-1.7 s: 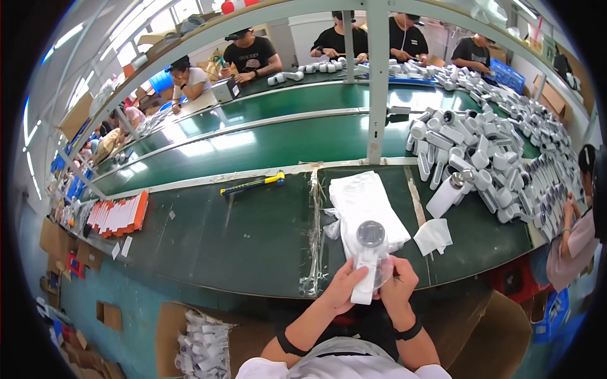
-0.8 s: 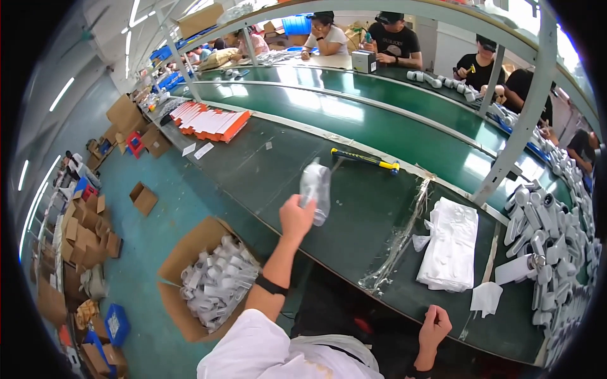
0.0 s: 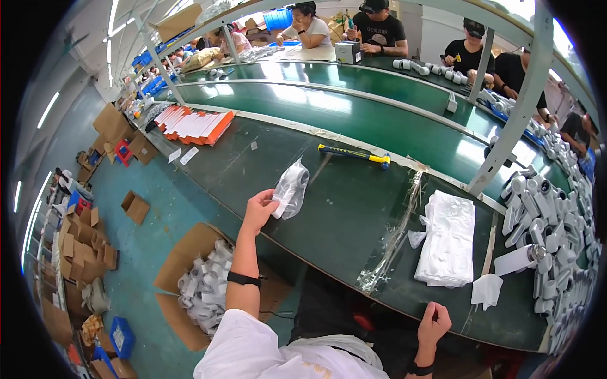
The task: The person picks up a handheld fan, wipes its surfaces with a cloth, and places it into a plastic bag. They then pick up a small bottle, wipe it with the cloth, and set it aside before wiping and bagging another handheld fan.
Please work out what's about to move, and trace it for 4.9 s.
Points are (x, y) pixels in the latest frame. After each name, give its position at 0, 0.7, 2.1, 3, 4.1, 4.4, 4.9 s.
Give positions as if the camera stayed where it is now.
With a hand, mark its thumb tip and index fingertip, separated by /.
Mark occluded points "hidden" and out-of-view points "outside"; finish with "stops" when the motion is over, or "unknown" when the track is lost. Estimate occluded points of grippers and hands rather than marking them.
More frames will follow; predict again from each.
left hand: (276, 202)/(275, 190) (252, 209)/(253, 202) (264, 211)/(257, 199) (269, 211)/(257, 198) (330, 239)/(330, 235) stops

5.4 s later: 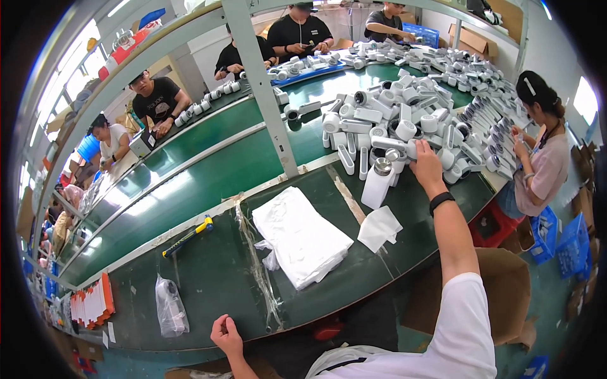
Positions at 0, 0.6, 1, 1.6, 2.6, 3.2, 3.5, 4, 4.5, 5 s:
white handheld fan with a black face: (399, 146) (383, 242) (317, 308) (309, 306) (304, 298) (305, 304) (310, 308) (304, 313) (295, 308) (294, 310)
small white wiping cloth: (379, 228) (379, 228) (370, 230) (382, 155) (307, 277) (312, 281) (308, 285) (310, 282) (324, 283) (298, 307)
left hand: (227, 318)/(226, 316) (235, 315)/(240, 298) (321, 332)/(327, 313) (308, 321)/(317, 300) (293, 301)/(315, 295) (295, 309)/(316, 300) (297, 313)/(319, 303) (292, 321)/(314, 309) (281, 317)/(306, 303) (289, 323)/(302, 307)
right hand: (415, 163)/(416, 141) (414, 260)/(409, 223) (368, 246)/(375, 222) (396, 162)/(390, 153) (336, 272)/(318, 270) (327, 278)/(315, 272) (332, 280)/(316, 275) (336, 284)/(316, 281) (337, 287)/(325, 284) (321, 308)/(305, 309)

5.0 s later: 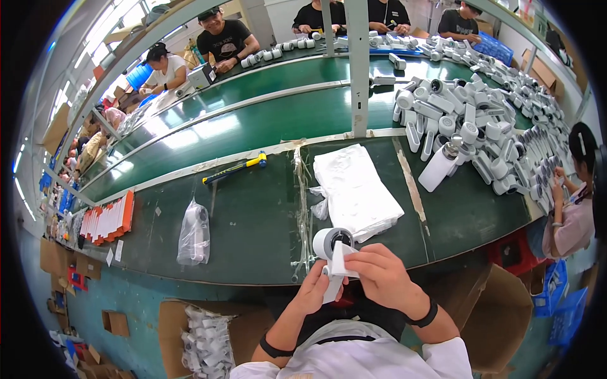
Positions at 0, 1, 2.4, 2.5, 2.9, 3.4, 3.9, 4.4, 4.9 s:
white handheld fan with a black face: (334, 262) (329, 267) (329, 273) (327, 271) (327, 276) (324, 274) (323, 253) (313, 245) (318, 248)
small white wiping cloth: (342, 260) (335, 258) (368, 243) (402, 223) (454, 142) (447, 147) (418, 184) (325, 279) (323, 285)
left hand: (323, 275)/(339, 263) (313, 281)/(337, 266) (316, 287)/(338, 271) (309, 285)/(334, 269) (307, 286)/(334, 273) (303, 285)/(332, 271) (301, 258)/(338, 252) (301, 253)/(323, 240) (302, 258)/(324, 245)
right hand: (363, 267)/(350, 262) (358, 266)/(343, 260) (380, 250)/(375, 242) (410, 230)/(408, 219) (462, 149)/(461, 141) (454, 149)/(451, 148) (429, 191)/(426, 183) (343, 286)/(329, 278) (342, 288)/(329, 283)

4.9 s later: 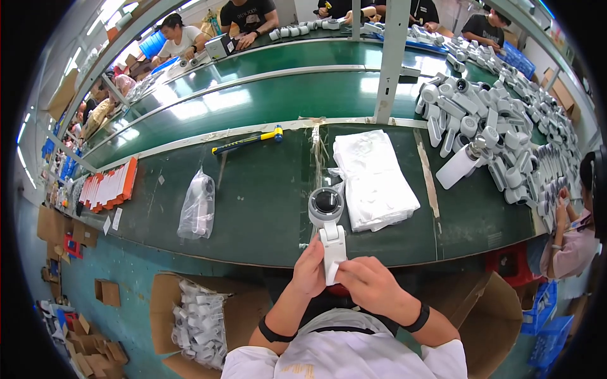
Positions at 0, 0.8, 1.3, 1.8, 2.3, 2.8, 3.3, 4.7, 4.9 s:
white handheld fan with a black face: (331, 232) (328, 234) (333, 241) (329, 241) (330, 243) (342, 248) (344, 249) (347, 255) (334, 247)
small white wiping cloth: (333, 272) (344, 265) (362, 238) (325, 254) (369, 234) (355, 233) (386, 228) (361, 221) (366, 238)
left hand: (313, 241)/(337, 230) (315, 247)/(333, 232) (321, 238)/(340, 237) (323, 237)/(345, 232) (306, 232)/(342, 237) (338, 252)/(346, 245) (337, 251)/(346, 248) (334, 243)/(364, 249) (324, 239)/(350, 241)
right hand: (352, 277)/(341, 270) (360, 273)/(349, 264) (365, 246)/(364, 237) (335, 273)/(325, 258) (376, 242)/(376, 236) (361, 247)/(357, 233) (388, 231)/(390, 223) (372, 232)/(369, 214) (372, 248)/(369, 233)

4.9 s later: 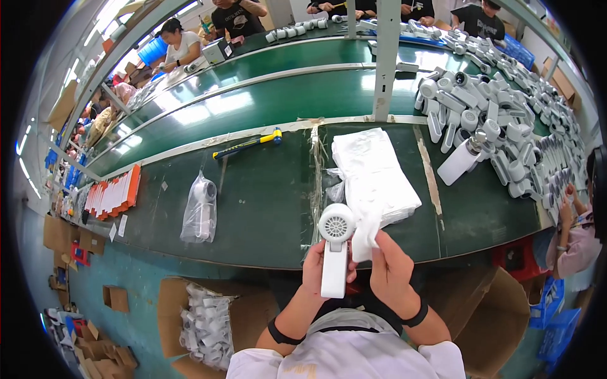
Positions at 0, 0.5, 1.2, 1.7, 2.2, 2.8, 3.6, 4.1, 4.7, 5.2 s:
white handheld fan with a black face: (336, 248) (315, 244) (329, 247) (398, 255) (392, 267) (402, 257) (397, 259) (396, 260) (394, 262) (441, 255)
small white wiping cloth: (365, 239) (351, 262) (457, 206) stops
left hand: (325, 240)/(351, 242) (300, 239)/(324, 236) (315, 238)/(341, 235) (385, 256)/(394, 237) (378, 266)/(394, 222) (407, 257)/(397, 215) (389, 254)/(395, 221) (392, 252)/(396, 221) (380, 247)/(394, 224) (380, 221)/(382, 206)
right hand: (373, 249)/(370, 233) (370, 272)/(360, 266) (435, 241)/(436, 232) (400, 282)/(386, 261) (381, 302)/(374, 281) (389, 281)/(383, 270) (384, 284)/(380, 273) (383, 285)/(380, 273) (382, 288)/(378, 276) (422, 275)/(419, 258)

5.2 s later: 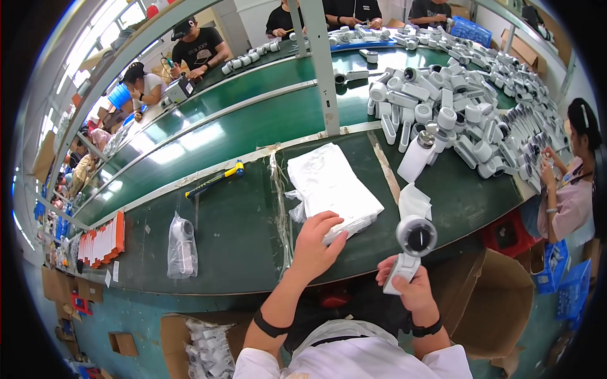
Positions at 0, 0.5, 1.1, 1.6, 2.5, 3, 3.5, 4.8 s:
white handheld fan with a black face: (410, 254) (407, 252) (402, 252) (401, 249) (422, 246) (377, 282) (380, 256) (349, 247)
clear plastic bag: hidden hidden hidden (336, 203) (361, 234) (370, 227) (368, 215) (349, 250)
left hand: (341, 233)/(340, 219) (337, 223)/(335, 220) (335, 213)/(337, 209) (348, 223)/(348, 220) (357, 236)/(361, 233) (370, 245)/(374, 241) (363, 240)/(364, 233) (347, 246)/(357, 242)
right hand: (392, 278)/(388, 261) (393, 271)/(391, 257) (388, 274)/(387, 259) (384, 271)/(385, 255) (411, 264)/(411, 245) (389, 295)/(391, 246) (381, 274)/(386, 240) (365, 255)/(361, 238)

